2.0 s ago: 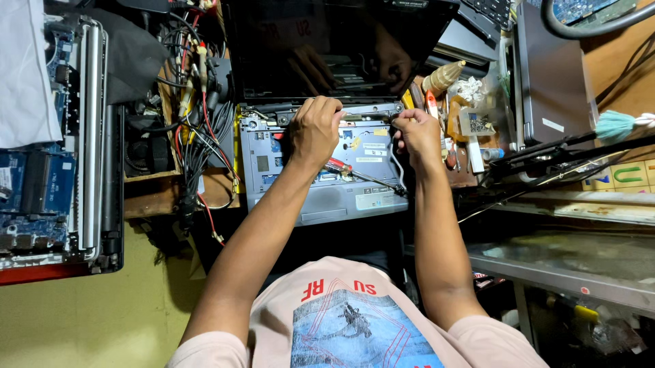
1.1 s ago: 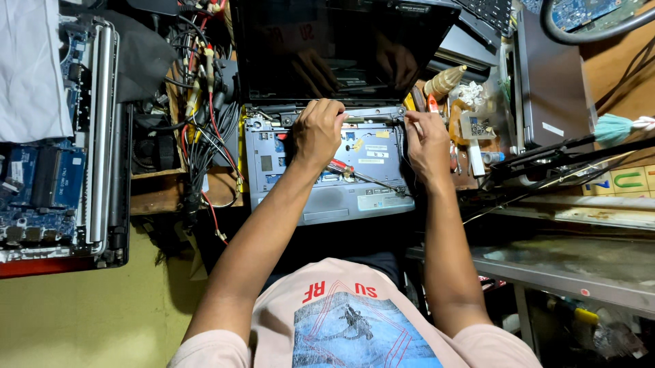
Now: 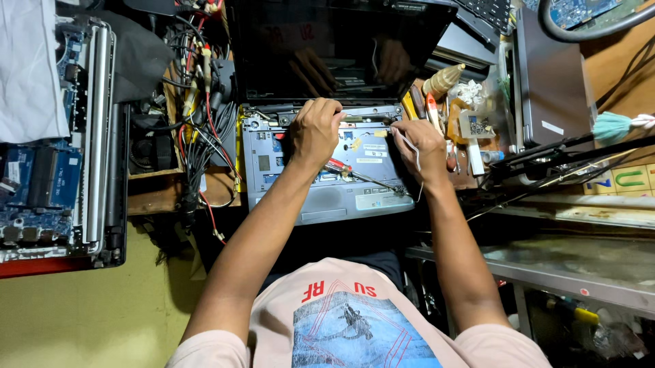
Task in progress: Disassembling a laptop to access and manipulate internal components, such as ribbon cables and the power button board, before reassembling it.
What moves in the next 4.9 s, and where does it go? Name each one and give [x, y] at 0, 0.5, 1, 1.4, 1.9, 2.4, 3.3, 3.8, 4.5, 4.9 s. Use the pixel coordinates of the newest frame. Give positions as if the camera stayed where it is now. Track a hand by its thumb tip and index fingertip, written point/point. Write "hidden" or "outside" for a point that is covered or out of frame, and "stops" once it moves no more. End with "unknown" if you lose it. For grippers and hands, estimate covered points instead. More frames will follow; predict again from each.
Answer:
thin white and black antenna wires: [418, 162] [401, 166] [393, 167] [390, 164] [394, 165] [396, 165] [390, 166] stops

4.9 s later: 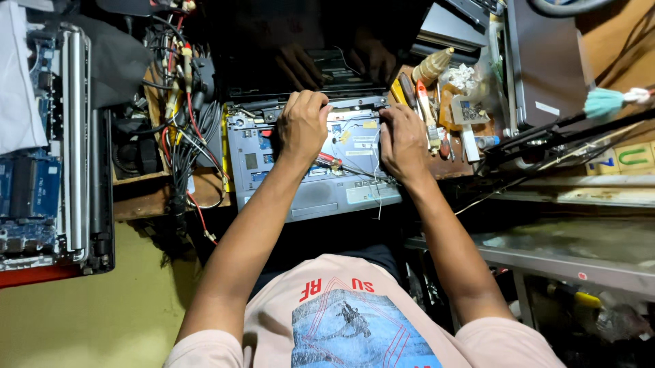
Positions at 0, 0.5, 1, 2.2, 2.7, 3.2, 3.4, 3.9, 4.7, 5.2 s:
thin white and black antenna wires: [378, 164] [405, 169] [420, 168] [409, 156] [400, 155] [389, 152] [388, 149] [389, 154] [374, 171] [381, 171]
left hand: [330, 106]/[325, 103] [352, 116]/[347, 113] [368, 114]/[371, 122] [381, 122]/[381, 125] [381, 120]/[379, 127] [379, 120]/[378, 127] [379, 118]/[379, 124] [383, 127]/[378, 128] [370, 127]/[376, 130] [373, 126]/[378, 129]
right hand: [386, 123]/[382, 114] [395, 125]/[388, 116] [398, 125]/[395, 109] [389, 127]/[384, 113] [387, 112]/[390, 110] [387, 109]/[390, 104] [384, 113]/[389, 108] [386, 110]/[390, 107] [384, 109]/[388, 105] [385, 109]/[385, 87]

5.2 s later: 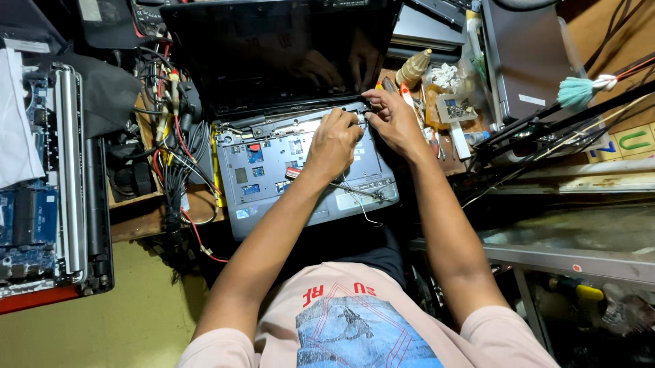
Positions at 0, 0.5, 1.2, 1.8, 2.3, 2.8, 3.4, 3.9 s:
red-handled screwdriver: [332, 184] [332, 184] [332, 184] [332, 184] [332, 184] [332, 184] [305, 185] [284, 183]
thin white and black antenna wires: [344, 179] [337, 177] [341, 167] [319, 166] stops
left hand: [356, 133]/[362, 135] [354, 133]/[359, 136] [332, 114]/[336, 108] [311, 142]/[288, 129] [305, 143]/[289, 127] [318, 159]/[310, 146] [300, 181]/[298, 179] [261, 170]/[273, 178]
right hand: [367, 115]/[365, 94] [365, 118]/[363, 105] [359, 119]/[360, 112] [333, 131]/[336, 119] [340, 192]/[346, 188] [336, 188]/[339, 185] [349, 199]/[352, 191] [352, 200]/[356, 178]

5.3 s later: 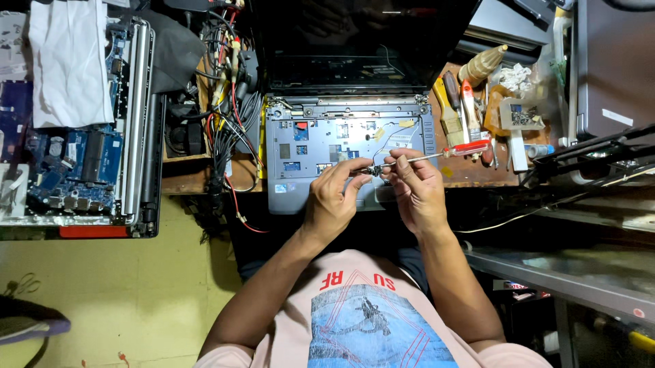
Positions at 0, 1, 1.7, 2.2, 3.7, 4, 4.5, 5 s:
red-handled screwdriver: [438, 154] [435, 160] [437, 163] [437, 167] [439, 172] [435, 175] [450, 168] [468, 172]
thin white and black antenna wires: [377, 151] [377, 151] [377, 151] [377, 151] [377, 151] [377, 151] [387, 174] [384, 177]
left hand: [371, 175]/[372, 160] [362, 170]/[365, 159] [368, 172]/[366, 159] [375, 171]/[370, 156] [373, 165]/[370, 169] [368, 161]/[367, 168] [361, 154]/[368, 158] [366, 153]/[372, 159]
right hand: [401, 158]/[393, 152] [399, 159]/[392, 156] [399, 158]/[392, 158] [394, 162]/[389, 161] [391, 164]/[388, 162] [386, 164]/[384, 162] [411, 159]/[405, 151] [429, 159]/[423, 159]

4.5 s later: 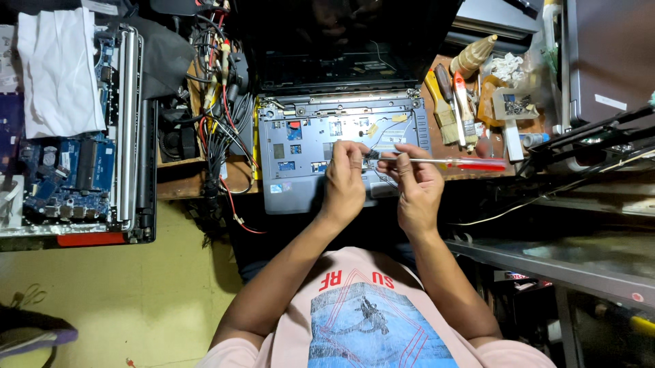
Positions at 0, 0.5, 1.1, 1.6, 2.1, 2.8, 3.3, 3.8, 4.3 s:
red-handled screwdriver: [442, 162] [461, 165] [458, 165] [488, 93] [460, 76] [446, 68] [447, 59] [463, 52] [461, 62]
thin white and black antenna wires: [375, 170] [375, 173] [376, 175] [405, 166] stops
left hand: [353, 152]/[360, 155] [358, 150]/[365, 156] [358, 151]/[364, 154] [392, 126]/[396, 96] [397, 129]/[387, 98] [422, 96]/[433, 96] [399, 104]/[409, 100] [425, 82]/[426, 91] [429, 90]/[439, 79]
right hand: [403, 154]/[397, 147] [421, 153]/[415, 154] [415, 154]/[410, 154] [451, 92]/[448, 94] [428, 91]/[429, 93] [422, 89]/[433, 105] [457, 55]/[466, 13] [459, 46]/[469, 12] [450, 44]/[461, 58]

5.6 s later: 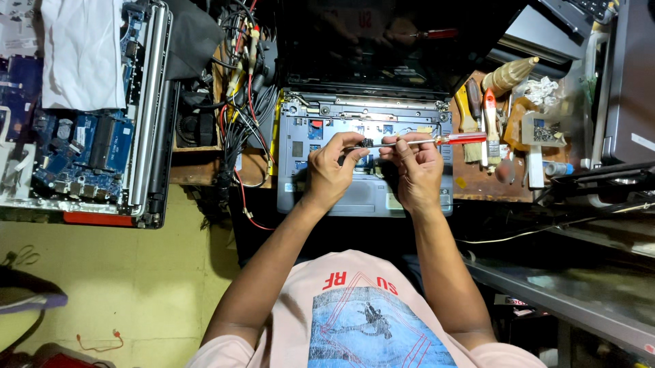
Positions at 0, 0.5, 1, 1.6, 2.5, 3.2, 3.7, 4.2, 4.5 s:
red-handled screwdriver: [434, 140] [431, 142] [431, 143] [430, 144] [433, 144] [437, 135] [453, 148] [449, 163] [441, 158]
left hand: [366, 148]/[363, 137] [361, 145]/[361, 144] [361, 145]/[361, 141] [354, 141]/[361, 143] [355, 149]/[365, 149] [350, 160]/[367, 157] [349, 145]/[352, 148] [335, 142]/[339, 152] [328, 143]/[336, 155]
right hand: [400, 139]/[402, 138] [399, 142]/[400, 140] [396, 143]/[397, 141] [394, 144]/[395, 143] [399, 142]/[401, 141] [403, 136]/[402, 135] [409, 141]/[407, 141] [403, 153]/[407, 157] [393, 150]/[395, 153]

